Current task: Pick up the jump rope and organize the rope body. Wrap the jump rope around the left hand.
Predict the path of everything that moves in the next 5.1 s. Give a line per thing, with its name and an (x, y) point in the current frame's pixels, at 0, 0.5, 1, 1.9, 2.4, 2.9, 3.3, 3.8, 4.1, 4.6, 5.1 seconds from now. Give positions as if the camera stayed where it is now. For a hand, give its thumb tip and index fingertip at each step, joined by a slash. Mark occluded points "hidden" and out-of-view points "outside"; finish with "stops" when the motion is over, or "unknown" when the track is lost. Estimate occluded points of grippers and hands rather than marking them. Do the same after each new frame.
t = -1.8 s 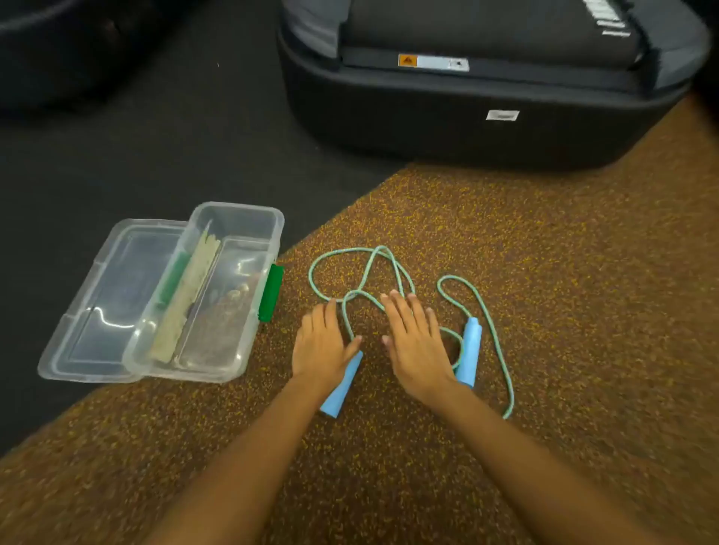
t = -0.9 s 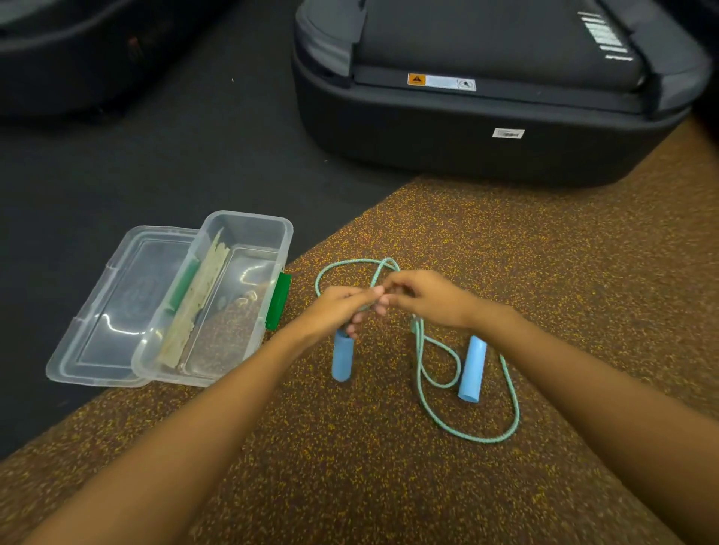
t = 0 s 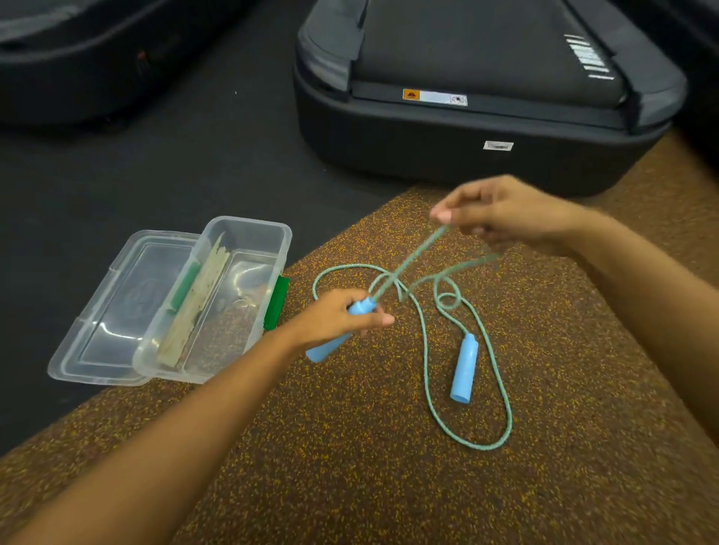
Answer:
green jump rope with blue handles: (416, 303) (417, 314) (418, 312) (415, 340) (398, 320) (403, 317) (407, 319) (406, 315) (398, 322) (372, 299) (403, 320)
left hand: (390, 317)/(383, 322) (395, 320)/(392, 334) (383, 317)/(408, 311) (350, 236)/(378, 241) (323, 232)/(350, 235) (345, 226)/(385, 260) (362, 220)/(421, 277) (341, 210)/(395, 244) (314, 198)/(374, 221) (311, 204)/(363, 232) (340, 215)/(394, 270)
right hand: (439, 218)/(433, 222) (421, 251)/(408, 262) (412, 256)/(416, 263) (377, 290)/(377, 302) (344, 325)/(368, 335) (366, 287)/(370, 286) (377, 249)/(388, 250) (389, 251)/(388, 270) (373, 290)/(369, 304) (357, 301)/(381, 314) (365, 283)/(360, 273)

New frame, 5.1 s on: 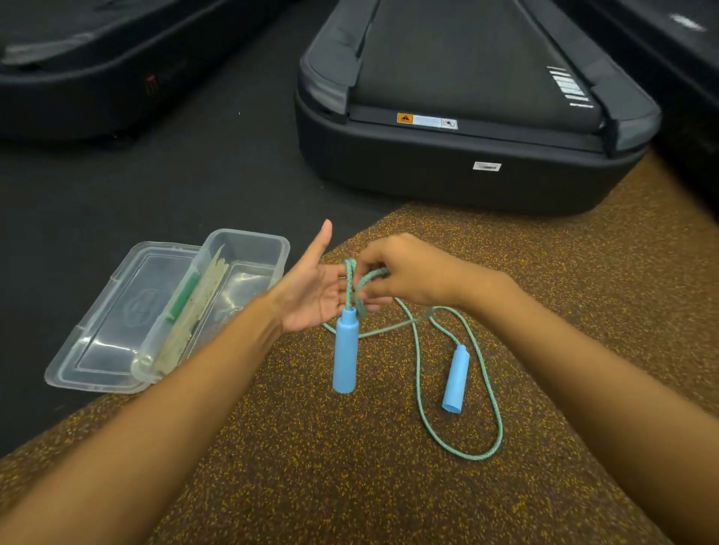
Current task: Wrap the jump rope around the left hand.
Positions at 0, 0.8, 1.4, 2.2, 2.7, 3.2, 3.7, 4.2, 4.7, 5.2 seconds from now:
green jump rope with blue handles: (393, 326) (382, 309) (356, 312) (373, 308) (375, 300) (349, 272) (339, 271) (364, 297) (335, 242) (335, 258)
left hand: (336, 227)/(386, 280) (322, 214)/(413, 272) (263, 196)/(352, 228) (326, 209)/(402, 285) (324, 196)/(418, 277) (231, 174)/(338, 203) (281, 190)/(364, 249) (324, 202)/(409, 288) (233, 177)/(343, 199) (257, 181)/(351, 230)
right hand: (358, 291)/(353, 282) (383, 259)/(378, 277) (351, 317)/(377, 330) (353, 268)/(366, 266) (378, 242)/(389, 260) (356, 287)/(354, 303) (339, 272)/(352, 280) (367, 248)/(386, 255) (353, 300)/(358, 318) (338, 288)/(344, 279)

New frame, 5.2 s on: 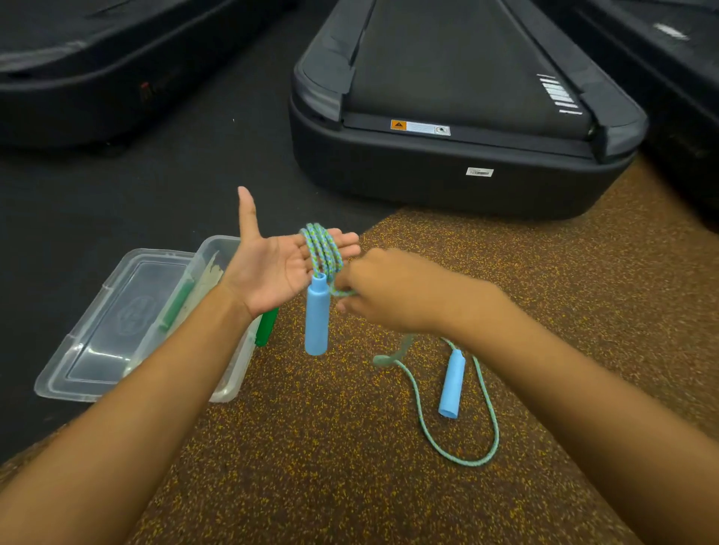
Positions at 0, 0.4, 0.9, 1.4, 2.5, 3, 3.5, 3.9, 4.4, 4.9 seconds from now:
green jump rope with blue handles: (330, 264) (356, 306) (350, 290) (335, 252) (365, 314) (346, 262) (320, 245) (331, 261) (365, 305) (334, 246)
left hand: (251, 188)/(345, 236) (311, 208)/(392, 294) (292, 201)/(386, 273) (246, 189)/(352, 220) (328, 220)/(397, 313) (269, 188)/(379, 233) (243, 185)/(333, 218) (276, 198)/(358, 243) (336, 217)/(401, 306) (251, 165)/(368, 215)
right hand: (333, 294)/(339, 285) (350, 275)/(355, 268) (368, 254)/(377, 267) (341, 314)/(350, 327) (364, 265)/(360, 258) (372, 269)/(362, 279) (350, 289)/(362, 307) (331, 280)/(335, 269) (346, 261)/(363, 259) (379, 241)/(367, 267)

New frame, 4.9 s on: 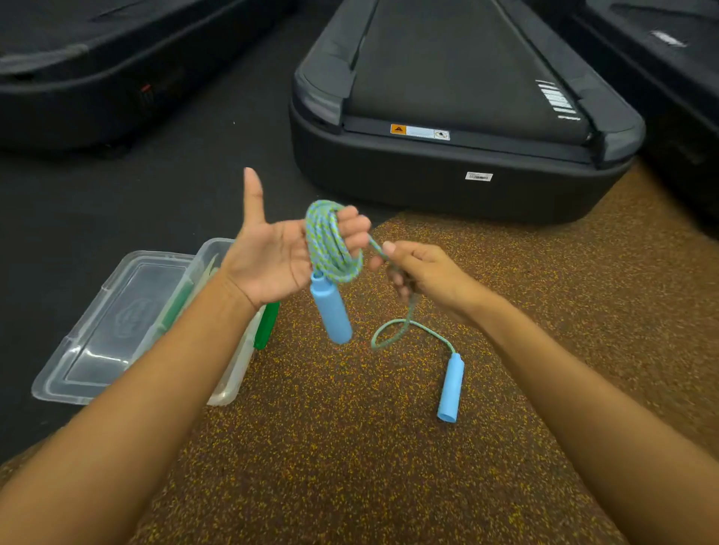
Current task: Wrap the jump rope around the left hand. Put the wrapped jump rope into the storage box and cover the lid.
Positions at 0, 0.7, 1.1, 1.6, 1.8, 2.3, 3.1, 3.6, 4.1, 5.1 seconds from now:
green jump rope with blue handles: (334, 249) (332, 252) (366, 306) (364, 289) (350, 262) (314, 239) (362, 313) (357, 290) (338, 233) (340, 266)
left hand: (251, 169)/(368, 219) (263, 179)/(356, 233) (326, 208)/(405, 296) (304, 200)/(398, 278) (272, 180)/(390, 239) (231, 173)/(332, 211) (358, 220)/(404, 314) (327, 200)/(398, 288) (254, 162)/(369, 200) (337, 237)/(360, 243)
right hand: (378, 246)/(367, 271) (348, 288)/(375, 290) (354, 270)/(353, 266) (369, 238)/(370, 246) (371, 253)/(365, 274) (338, 309)/(360, 327) (351, 302)/(365, 291) (370, 237)/(375, 249) (362, 267)/(352, 288) (359, 267)/(349, 262)

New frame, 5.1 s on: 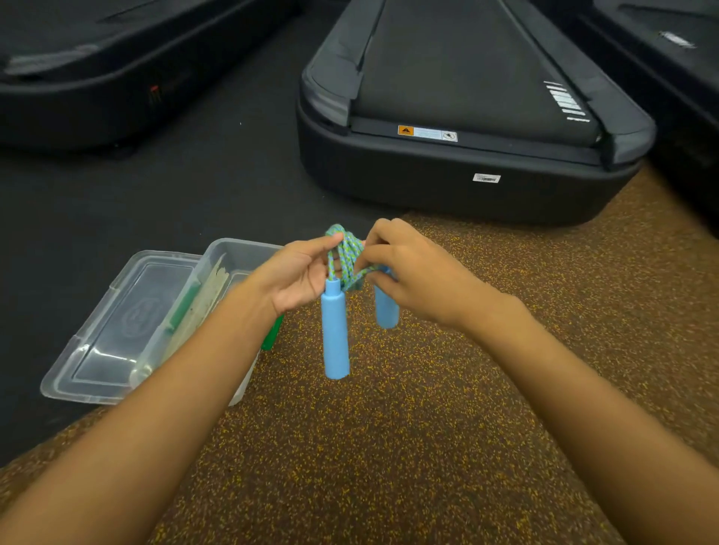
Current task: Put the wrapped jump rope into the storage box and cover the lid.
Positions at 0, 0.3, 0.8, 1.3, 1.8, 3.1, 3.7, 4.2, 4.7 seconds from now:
green jump rope with blue handles: (349, 267) (357, 288) (355, 306) (356, 315) (356, 313) (339, 289) (208, 265) (208, 314) (218, 330)
left hand: (346, 239)/(369, 245) (364, 259)/(384, 271) (372, 232)/(391, 310) (376, 238)/(368, 303) (376, 245)/(371, 300) (335, 262)/(338, 258) (214, 236)/(231, 246) (226, 290)/(232, 295) (227, 303)/(233, 301)
right hand: (369, 269)/(358, 264) (379, 277)/(364, 272) (379, 288)/(364, 255) (367, 297)/(355, 279) (361, 296)/(358, 282) (364, 273)/(352, 260) (232, 248)/(236, 231) (229, 304)/(234, 284) (233, 325)/(247, 303)

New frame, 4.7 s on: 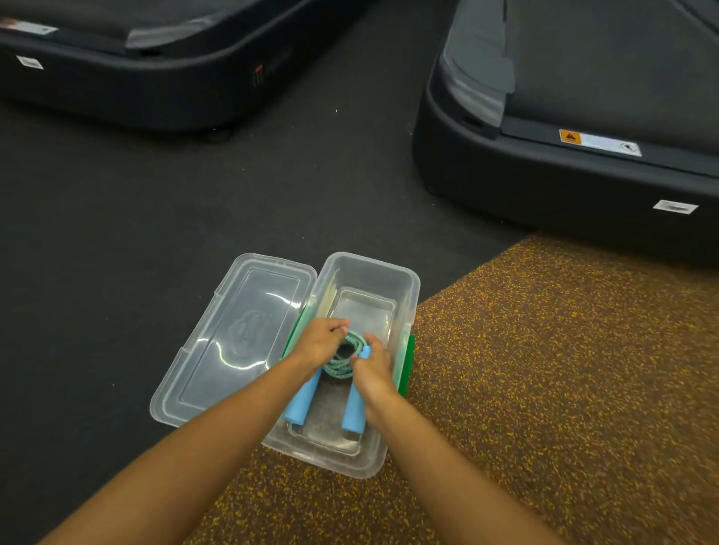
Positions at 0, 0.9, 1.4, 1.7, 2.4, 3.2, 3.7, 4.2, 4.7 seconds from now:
clear plastic box lid: (237, 337) (237, 337) (243, 344) (241, 347) (259, 319) (329, 342) (342, 351) stops
left hand: (342, 330)/(345, 324) (250, 287)/(251, 260) (194, 350)/(201, 338) (192, 342)/(199, 332) (215, 314)/(230, 298) (282, 324)/(280, 312) (298, 329)/(293, 318) (298, 335)/(295, 323) (301, 340)/(298, 326)
right hand: (353, 360)/(363, 332) (287, 327)/(304, 278) (206, 356)/(233, 316) (225, 358)/(248, 327) (244, 306)/(258, 292) (374, 356)/(396, 327) (389, 364)/(408, 339) (391, 373)/(409, 344) (383, 380)/(399, 351)

